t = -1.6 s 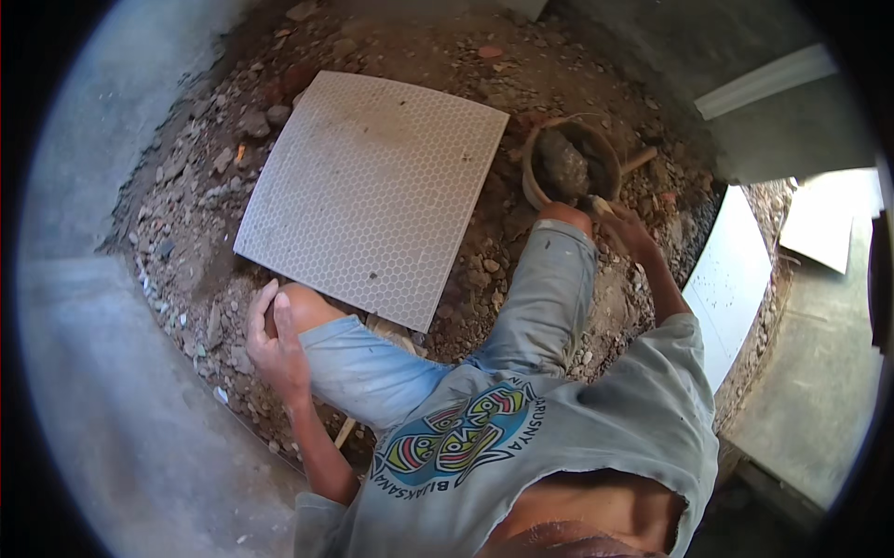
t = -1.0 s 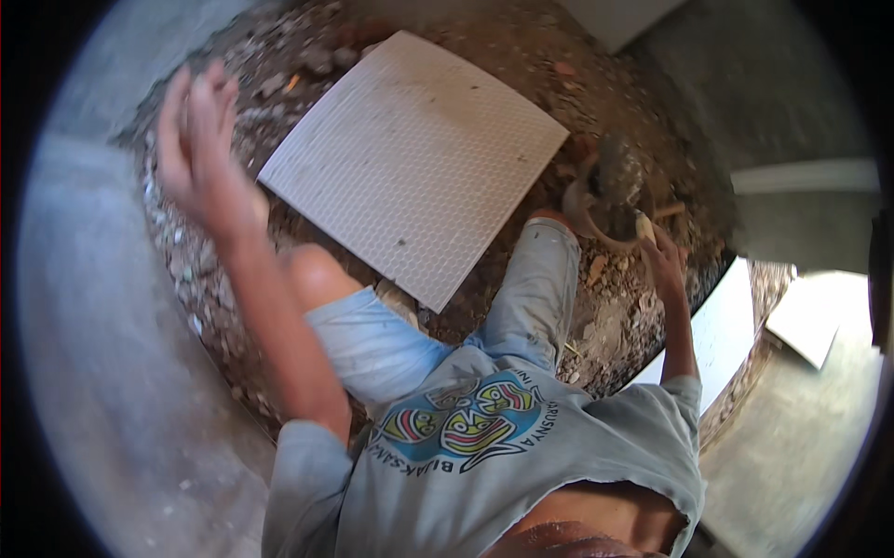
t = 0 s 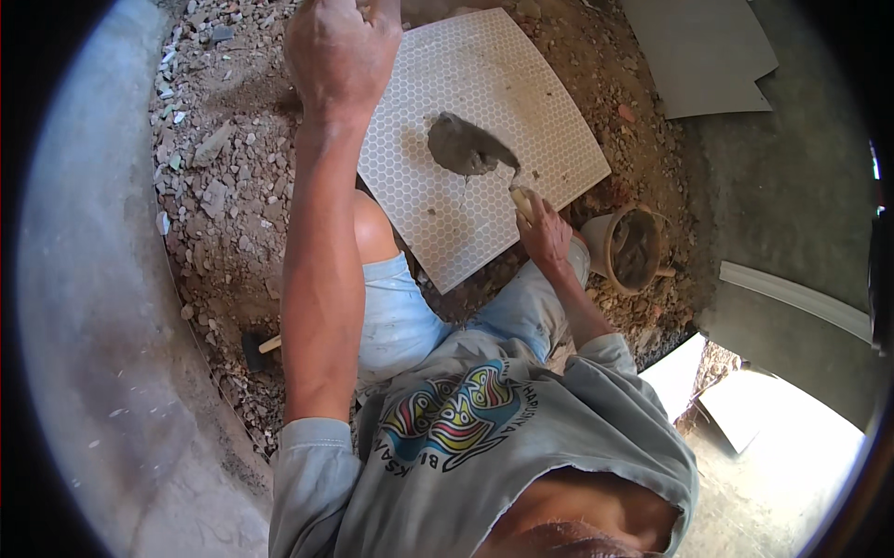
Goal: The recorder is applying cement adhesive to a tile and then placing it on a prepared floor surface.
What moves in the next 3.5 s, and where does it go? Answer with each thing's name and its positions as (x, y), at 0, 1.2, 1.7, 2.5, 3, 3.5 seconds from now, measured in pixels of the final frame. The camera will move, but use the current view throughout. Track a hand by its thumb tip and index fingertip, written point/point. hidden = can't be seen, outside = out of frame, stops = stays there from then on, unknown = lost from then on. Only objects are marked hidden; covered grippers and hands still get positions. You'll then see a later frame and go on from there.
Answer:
wooden-handled trowel: (503, 162) (498, 164) (483, 101) (511, 141) (514, 186) (528, 158)
left hand: (385, 43)/(363, 12) (445, 8)/outside outside (428, 8)/outside (409, 10)/outside (414, 16)/outside
right hand: (522, 210)/(528, 188) (525, 187)/(526, 192) (487, 121)/(495, 129) (529, 174)/(540, 163) (516, 218)/(524, 214) (512, 185)/(528, 179)

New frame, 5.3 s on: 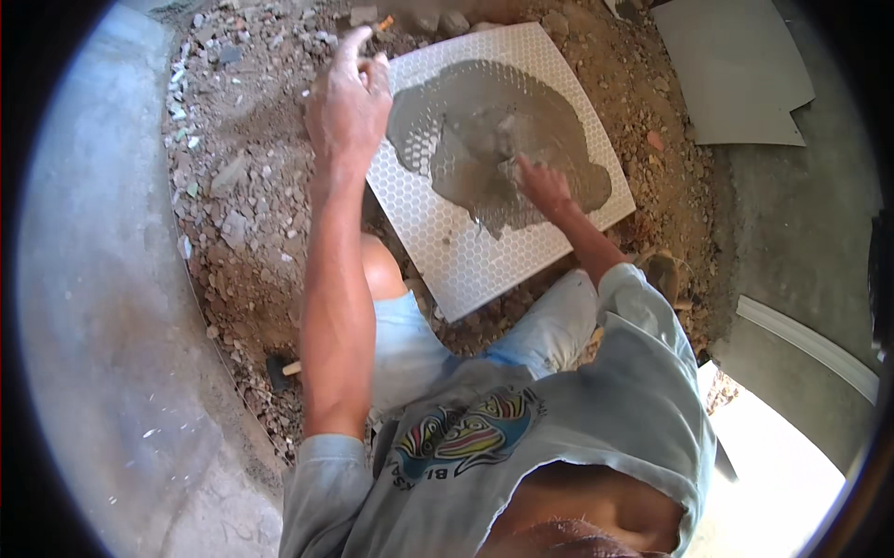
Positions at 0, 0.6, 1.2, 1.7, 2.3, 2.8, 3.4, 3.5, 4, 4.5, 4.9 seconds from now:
wooden-handled trowel: (510, 142) (565, 97) (488, 207) (529, 236) (527, 224) (439, 170) (469, 162) (444, 126) (523, 82) (577, 160) (520, 240)
left hand: (379, 60)/(366, 36) (365, 97)/(352, 65) (344, 68)/(325, 45) (361, 96)/(339, 66) (397, 111)/(376, 78) (319, 91)/(295, 62) (327, 87)/(306, 60) (327, 89)/(306, 62) (325, 97)/(305, 67) (330, 85)/(317, 59) (357, 70)/(341, 46)
right hand: (517, 177)/(523, 162) (556, 106)/(566, 105) (498, 223)/(505, 194) (555, 261)/(553, 246) (499, 262)/(506, 259) (446, 193)/(449, 175) (495, 169)/(483, 156) (471, 136)/(464, 120) (539, 93)/(542, 91) (578, 178)/(589, 176) (529, 270)/(531, 275)

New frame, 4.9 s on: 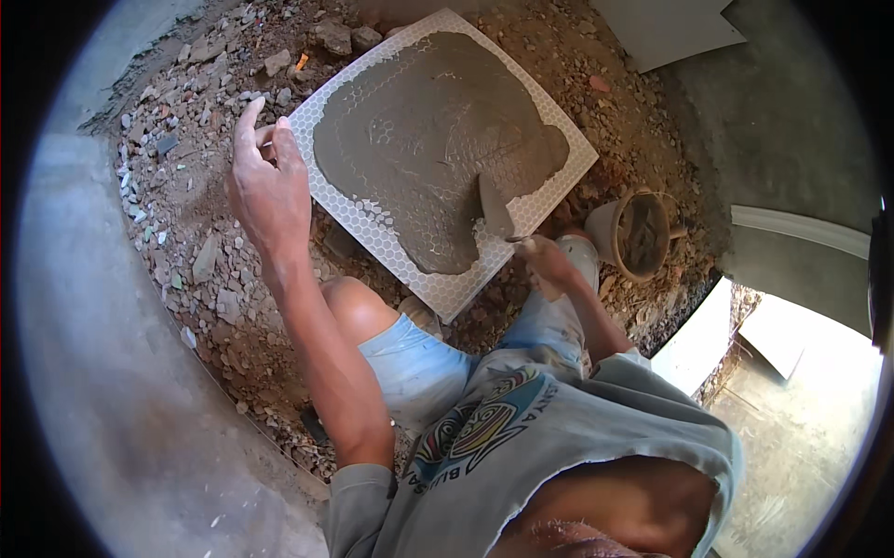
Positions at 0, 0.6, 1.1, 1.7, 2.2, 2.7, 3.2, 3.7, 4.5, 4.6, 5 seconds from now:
wooden-handled trowel: (500, 223) (475, 258) (493, 240) (474, 154) (528, 202) (421, 84) (412, 189) (439, 126) (397, 169) (402, 164) (485, 260)
left hand: (280, 121)/(258, 103) (284, 134)/(256, 112) (287, 124)/(261, 103) (285, 141)/(261, 117) (312, 110)/(294, 88) (257, 168)/(238, 149) (243, 157)/(224, 141) (279, 137)/(259, 116) (254, 149)/(233, 130) (269, 137)/(250, 119) (257, 148)/(236, 128)
right hand: (518, 249)/(522, 253) (504, 279)/(505, 261) (507, 266)/(516, 260) (487, 175)/(488, 157) (529, 229)/(530, 232) (419, 104)/(428, 107) (434, 202)/(432, 178) (452, 150)/(454, 130) (416, 185)/(429, 174) (424, 191)/(434, 173) (521, 282)/(523, 261)

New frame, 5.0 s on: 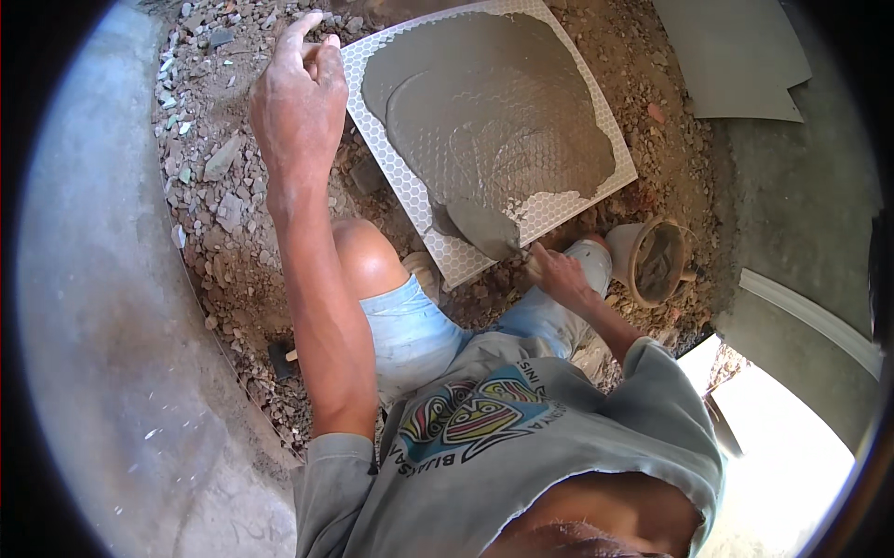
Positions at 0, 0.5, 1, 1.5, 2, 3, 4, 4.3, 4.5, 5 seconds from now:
wooden-handled trowel: (500, 240) (506, 105) (584, 160) (522, 48) (410, 83) (583, 172) (470, 181) (631, 238) (683, 268) (647, 272)
left hand: (331, 42)/(314, 20) (346, 54)/(333, 35) (349, 44)/(338, 26) (302, 105)/(290, 86) (331, 54)/(319, 40) (432, 40)/(415, 13) (389, 37)/(382, 19) (452, 38)/(445, 21) (467, 35)/(458, 20) (480, 39)/(477, 19)
right hand: (530, 271)/(537, 252) (513, 115)/(523, 111) (570, 168)/(567, 176) (509, 54)/(508, 63) (421, 103)/(433, 98) (575, 193)/(586, 189) (484, 206)/(489, 203) (633, 273)/(641, 268) (689, 298)/(694, 289) (656, 285)/(662, 289)

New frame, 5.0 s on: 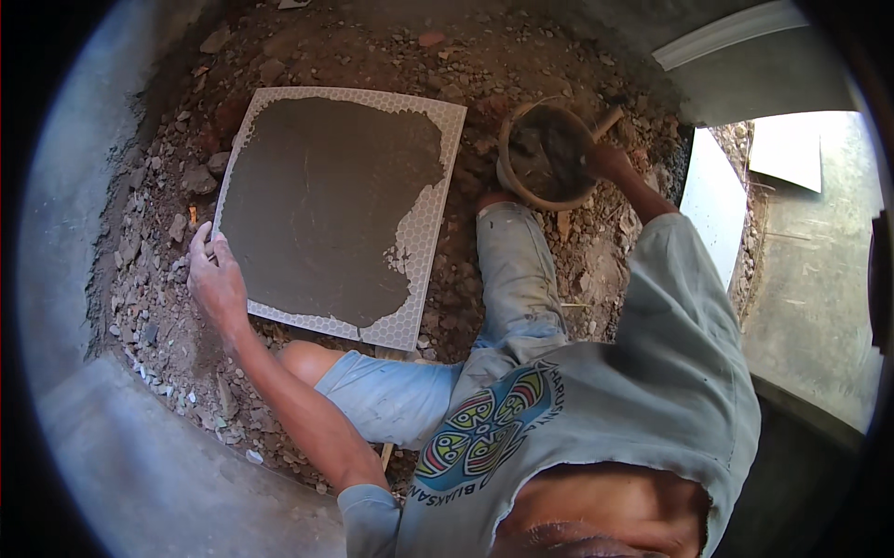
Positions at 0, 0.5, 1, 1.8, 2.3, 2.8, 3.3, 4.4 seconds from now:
wooden-handled trowel: (570, 159) (581, 164) (408, 199) (375, 195) (380, 177) (349, 251) (302, 243) (401, 241)
left hand: (215, 236)/(204, 221) (217, 239)/(208, 229) (208, 239)/(200, 231) (189, 283)/(181, 274) (185, 297)/(177, 289) (185, 331)/(176, 322) (186, 322)/(177, 311) (188, 312)/(177, 302)
right hand: (588, 161)/(599, 158) (604, 187)/(603, 188) (452, 230)/(445, 211) (404, 200)/(406, 182) (393, 183)/(403, 195) (365, 257)/(376, 234) (319, 253)/(329, 243) (435, 244)/(433, 233)

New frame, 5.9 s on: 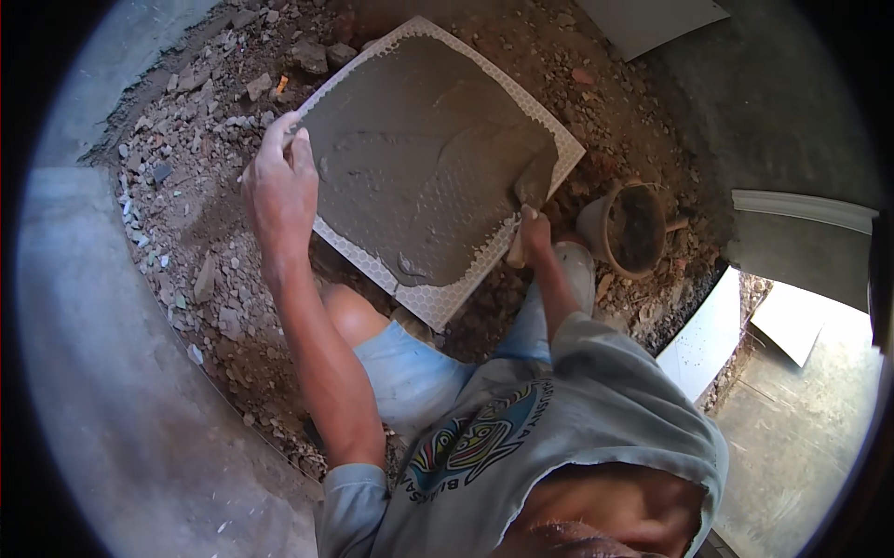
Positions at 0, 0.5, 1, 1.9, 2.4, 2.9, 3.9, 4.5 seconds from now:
wooden-handled trowel: (531, 193) (435, 93) (340, 145) (409, 231) (454, 226) (401, 232) (441, 204) (443, 222)
left hand: (296, 134)/(290, 120) (353, 416)/(284, 408) (398, 403)/(310, 393) (408, 408)/(324, 401) stops
right hand: (521, 202)/(521, 209) (419, 100)/(418, 110) (342, 161)/(355, 166) (422, 233)/(429, 212) (474, 241)/(480, 245) (424, 244)/(436, 234) (465, 204)/(462, 192) (460, 238)/(467, 221)

